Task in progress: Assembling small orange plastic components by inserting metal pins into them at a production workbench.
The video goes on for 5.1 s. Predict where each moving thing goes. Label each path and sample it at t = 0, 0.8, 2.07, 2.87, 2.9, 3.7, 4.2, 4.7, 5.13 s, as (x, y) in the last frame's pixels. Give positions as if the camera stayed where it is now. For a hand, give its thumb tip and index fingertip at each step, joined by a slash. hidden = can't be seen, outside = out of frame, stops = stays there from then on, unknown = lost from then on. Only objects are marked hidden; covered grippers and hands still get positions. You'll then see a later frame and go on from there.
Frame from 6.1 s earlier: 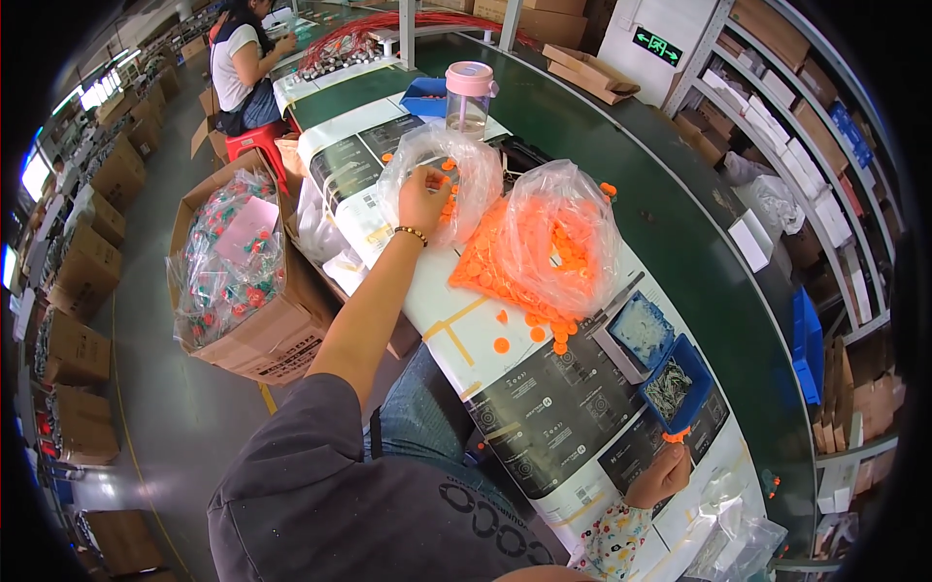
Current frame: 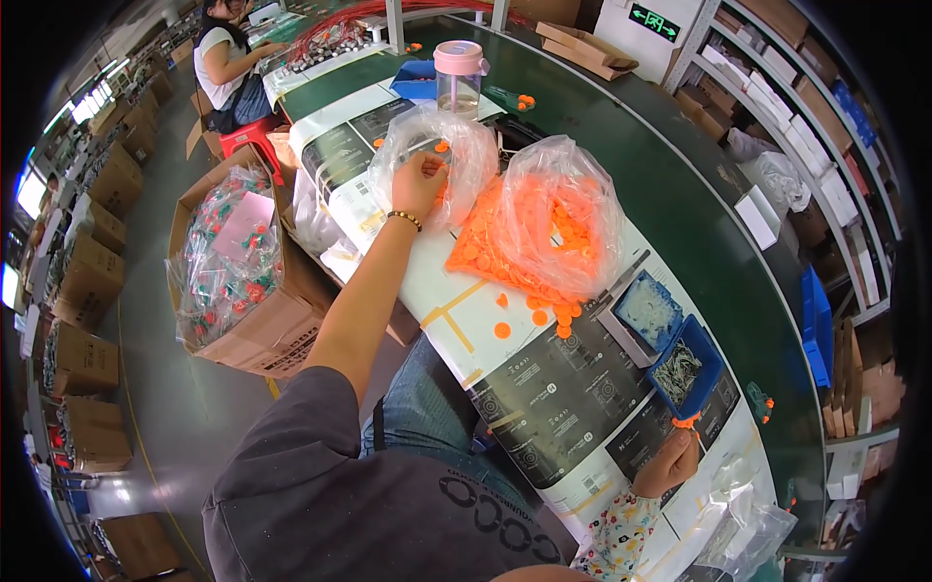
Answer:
translucent green toy chassis with orange wheels: (759, 403) (759, 403) (759, 403) (759, 403) (759, 403) (759, 403) (727, 336) (755, 312) (578, 387)
left hand: (445, 169)/(439, 164) (445, 176)/(446, 170) (445, 173)/(442, 164) (446, 173)/(442, 164) (446, 173)/(442, 164) (412, 170)/(418, 162) (451, 184)/(453, 174) (461, 182)/(460, 172) (464, 179)/(458, 168)

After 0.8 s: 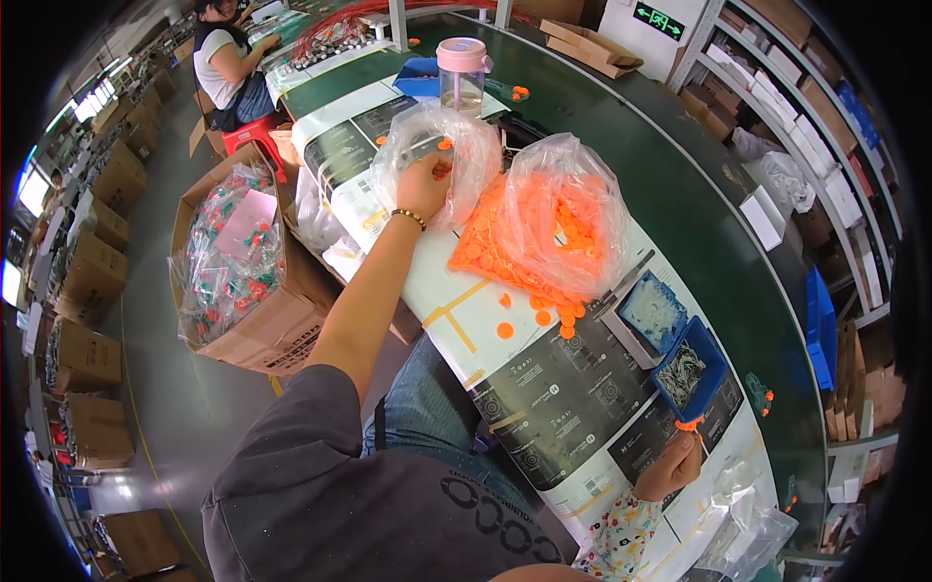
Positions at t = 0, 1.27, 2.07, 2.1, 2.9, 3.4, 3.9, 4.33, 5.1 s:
translucent green toy chassis with orange wheels: (759, 394) (759, 394) (759, 394) (759, 394) (759, 394) (731, 338) (759, 313) (580, 388) (576, 394)
left hand: (447, 174)/(448, 167) (447, 171)/(444, 162) (448, 170)/(444, 161) (449, 171)/(445, 162) (414, 167)/(421, 159) (453, 181)/(455, 172) (463, 179)/(463, 169) (466, 177)/(460, 166) (342, 15)/outside

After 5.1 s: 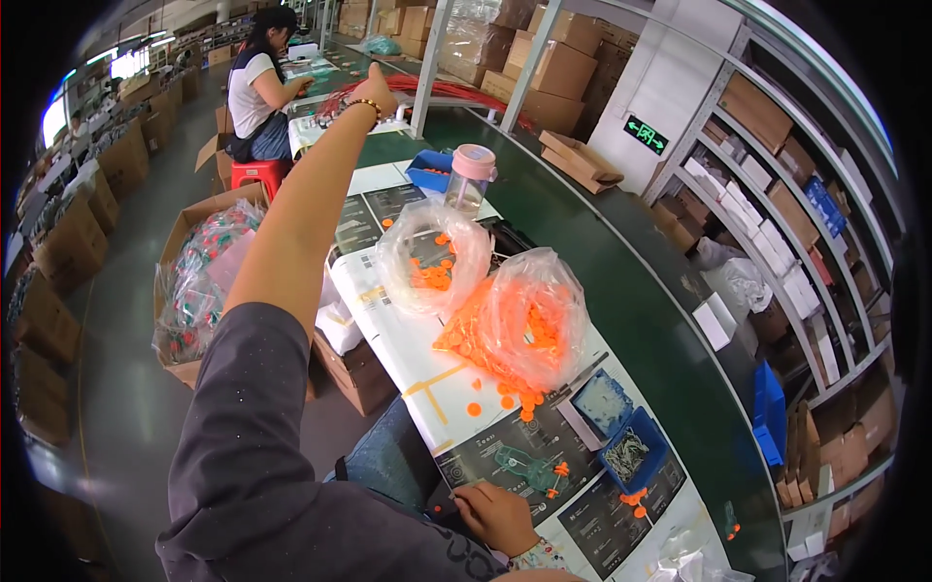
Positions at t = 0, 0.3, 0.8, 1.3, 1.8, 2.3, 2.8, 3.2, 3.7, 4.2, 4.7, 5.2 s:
orange plastic wheel: hidden hidden hidden (511, 274) (550, 431) (554, 476) (545, 471) (528, 450) (520, 423) (575, 434) (574, 442) (576, 480)
metal axle pin: hidden hidden hidden hidden hidden hidden hidden (620, 409) (617, 395) (578, 440) (577, 450) (585, 469)
left hand: (388, 93)/(368, 56) (408, 105)/(394, 67) (402, 106)/(394, 100) (501, 263)/(507, 266) (540, 429)/(550, 415) (547, 475)/(555, 466) (539, 474)/(547, 463) (521, 455)/(529, 442) (512, 425)/(519, 415) (563, 427)/(572, 423) (563, 446)/(571, 432) (552, 335)/(552, 331)
right hand: (459, 503)/(460, 493) (460, 503)/(460, 494) (459, 503)/(461, 494) (463, 502)/(466, 495) (619, 452)/(624, 446) (611, 451)/(615, 449) (641, 454)/(639, 455) (619, 412)/(622, 411) (619, 389)/(622, 388) (585, 447)/(591, 446) (583, 458)/(588, 459) (583, 484)/(581, 481)

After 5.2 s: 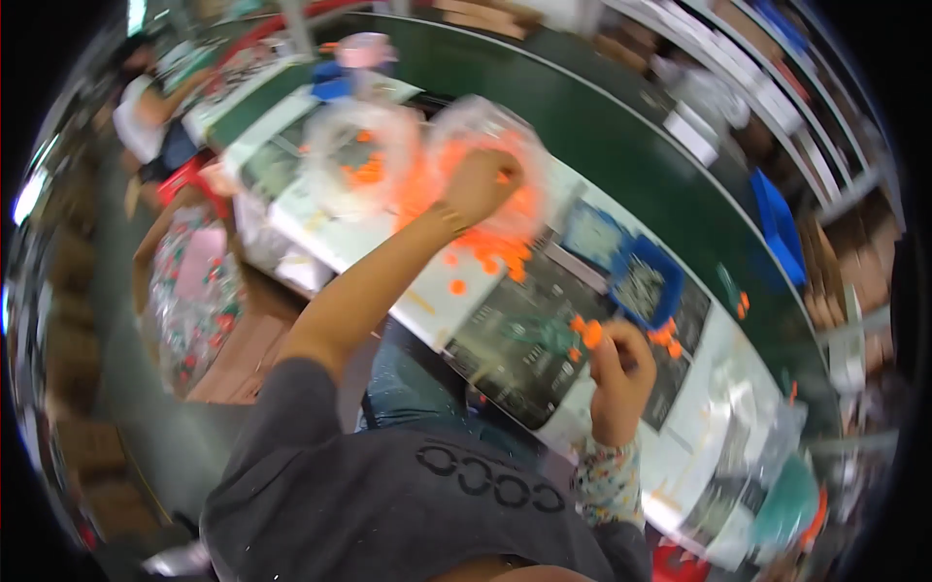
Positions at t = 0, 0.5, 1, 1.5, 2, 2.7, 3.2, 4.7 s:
translucent green toy chassis with orange wheels: (543, 338) (543, 338) (543, 338) (543, 338) (543, 338) (563, 340) stops
orange plastic wheel: (591, 335) (602, 347) (567, 308) (565, 315) (564, 337) (581, 326) hidden hidden
metal axle pin: (596, 320) (610, 335) (565, 305) (564, 313) (566, 334) (583, 325) hidden hidden
orange plastic wheel: hidden hidden (554, 294) (558, 309) (565, 330) (582, 321) hidden hidden
left hand: (517, 185)/(517, 180) (513, 181)/(515, 175) (546, 301)/(539, 295) (549, 322)/(543, 309) (559, 347)/(566, 319) (566, 352)/(583, 294) (560, 353)/(582, 301) (549, 356)/(565, 330)
right hand: (600, 337)/(598, 335) (610, 346)/(608, 351) (573, 315)/(580, 313) (566, 326)/(577, 325) (574, 343)/(582, 328) (591, 327)/(595, 319) (577, 337)/(580, 325) (630, 311)/(601, 330)

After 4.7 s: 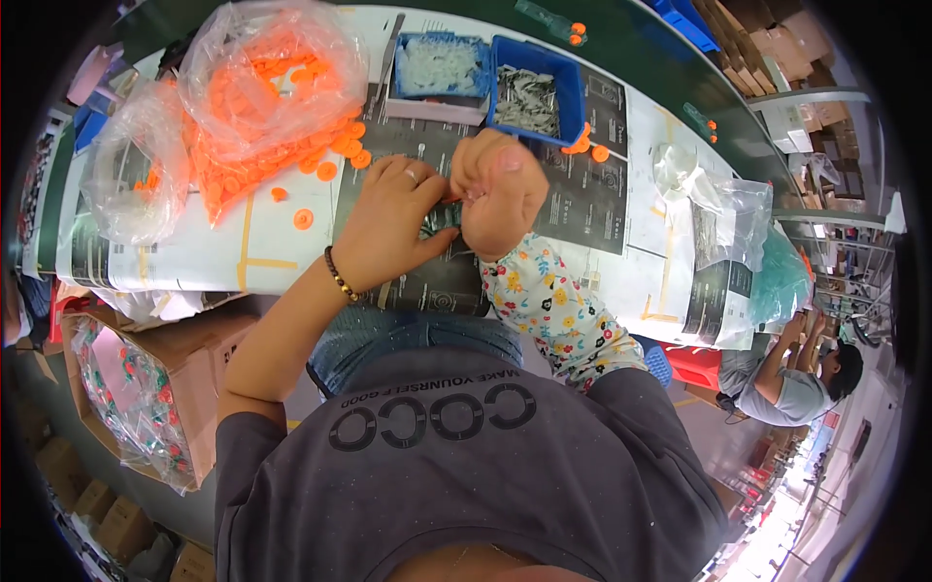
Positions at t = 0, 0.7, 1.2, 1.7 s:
translucent green toy chassis with orange wheels: (440, 217) (387, 45) outside outside
translucent green toy chassis with orange wheels: (550, 22) (550, 22) (546, 4) (416, 194)
left hand: (447, 231)/(448, 193) outside (510, 24)/outside (294, 131)/(308, 89)
right hand: (518, 145)/(491, 183) (513, 205)/(532, 214) (549, 149)/(557, 150) (484, 103)/(485, 90)

